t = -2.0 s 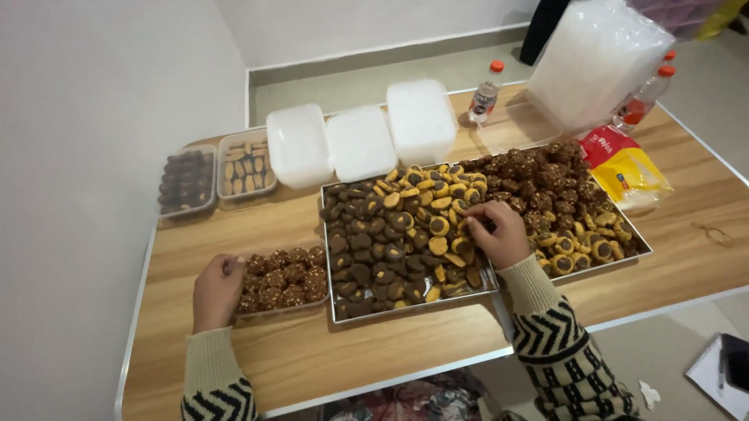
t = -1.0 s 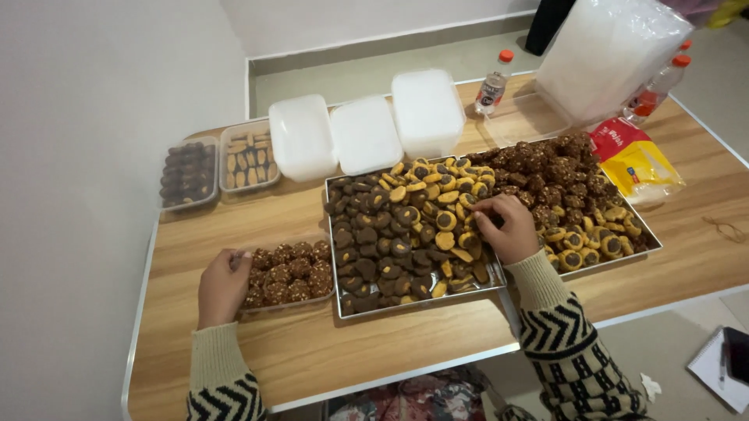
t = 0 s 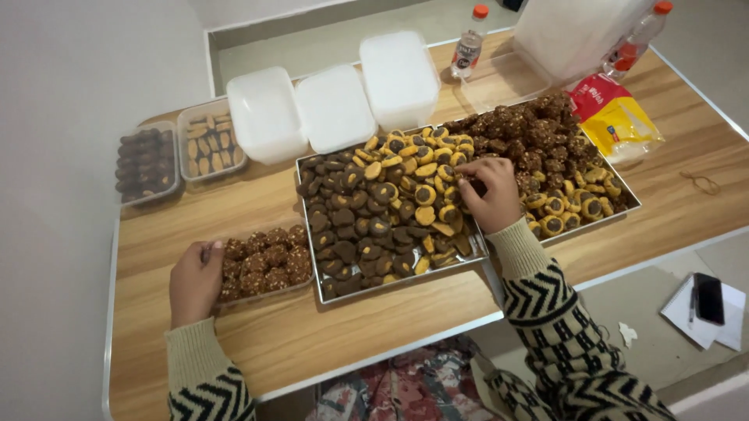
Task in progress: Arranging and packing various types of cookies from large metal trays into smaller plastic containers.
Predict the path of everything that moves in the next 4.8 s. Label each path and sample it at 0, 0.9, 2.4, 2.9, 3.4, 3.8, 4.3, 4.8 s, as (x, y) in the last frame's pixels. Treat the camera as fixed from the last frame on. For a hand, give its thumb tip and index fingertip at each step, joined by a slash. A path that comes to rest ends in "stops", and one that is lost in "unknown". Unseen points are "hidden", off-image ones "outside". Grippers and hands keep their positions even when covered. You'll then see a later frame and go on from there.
right hand: (462, 179)/(461, 174) (450, 187)/(445, 182) (516, 160)/(533, 160) (689, 161)/(647, 138) (685, 159)/(653, 140) (626, 147)/(622, 144) (563, 168)/(569, 163) (579, 168)/(567, 159)

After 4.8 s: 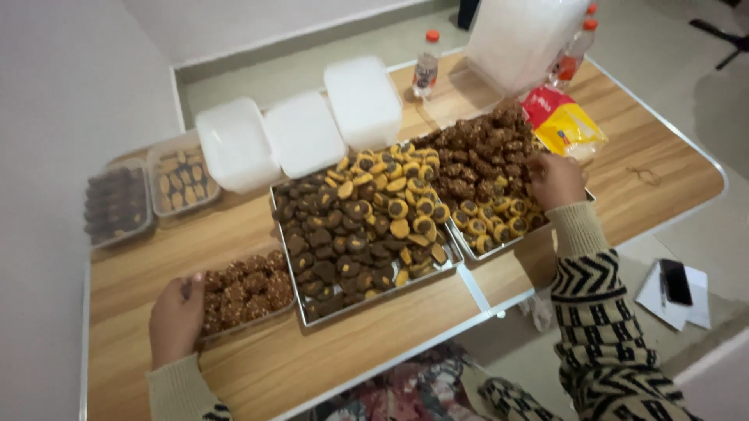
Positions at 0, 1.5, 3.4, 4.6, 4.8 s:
right hand: (537, 171)/(526, 164) (485, 156)/(491, 145) (467, 169)/(469, 151) (454, 177)/(454, 163) (456, 178)/(456, 165)

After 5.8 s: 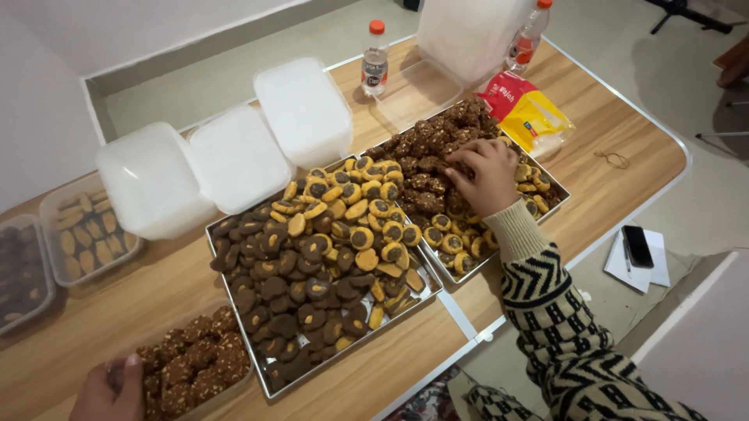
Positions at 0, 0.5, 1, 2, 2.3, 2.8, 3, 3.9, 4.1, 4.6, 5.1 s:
clear plastic lid: (303, 103) (303, 103) (303, 103) (303, 103) (303, 103) (303, 103) (303, 103) (309, 108) (306, 110) (367, 186) (322, 279)
left hand: (134, 358)/(130, 368) (134, 354)/(129, 368) (133, 355)/(126, 367) (135, 356)/(131, 364) (133, 356)/(136, 362) (134, 352)/(141, 366) (133, 352)/(139, 354) (136, 356)/(137, 357) (132, 361)/(135, 362) (127, 356)/(120, 356) (101, 364)/(111, 359)
right hand: (444, 172)/(449, 161) (464, 150)/(467, 146) (465, 156)/(460, 150) (463, 155)/(467, 154) (465, 155)/(468, 153) (425, 152)/(431, 147) (383, 153)/(383, 148) (345, 117)/(348, 116) (345, 118)/(348, 116) (442, 200)/(442, 204) (404, 278)/(404, 279)

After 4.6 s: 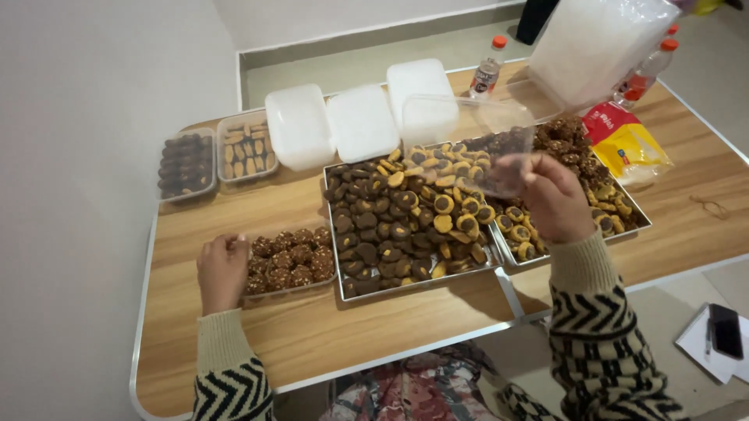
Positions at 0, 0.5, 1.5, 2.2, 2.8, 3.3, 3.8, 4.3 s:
clear plastic lid: (467, 145) (405, 218) (318, 215) (255, 206) (225, 193) (254, 182) (293, 136) (364, 117)
left hand: (246, 237)/(237, 240) (236, 230)/(241, 231) (253, 226)/(259, 245) (206, 238)/(220, 247) (187, 237)/(198, 235) (223, 212)/(222, 217) (286, 148)/(276, 150) (343, 132)/(327, 140)
right hand: (525, 175)/(524, 179) (471, 240)/(470, 242) (390, 235)/(390, 223) (405, 221)/(405, 213) (419, 214)/(420, 208) (491, 195)/(494, 191) (524, 198)/(528, 194) (519, 201)/(521, 195)

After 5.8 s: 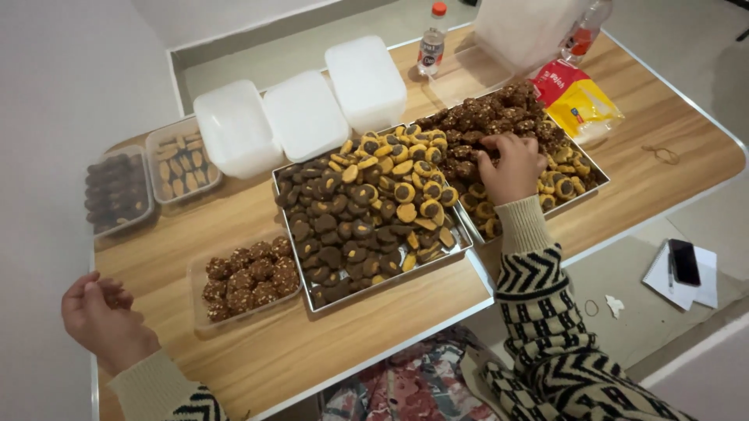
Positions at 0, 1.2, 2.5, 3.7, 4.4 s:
nut-coated chocolate cookie ball: (490, 152) (497, 132) (502, 131) (501, 131) (483, 143)
left hand: (93, 289)/(96, 279) (103, 284)/(105, 278) (178, 266)/(188, 290) (169, 260)/(183, 291) (161, 268)/(176, 285)
right hand: (478, 151)/(483, 146) (504, 141)/(516, 119) (510, 142)/(520, 130) (502, 142)/(512, 125) (483, 152)/(497, 132)

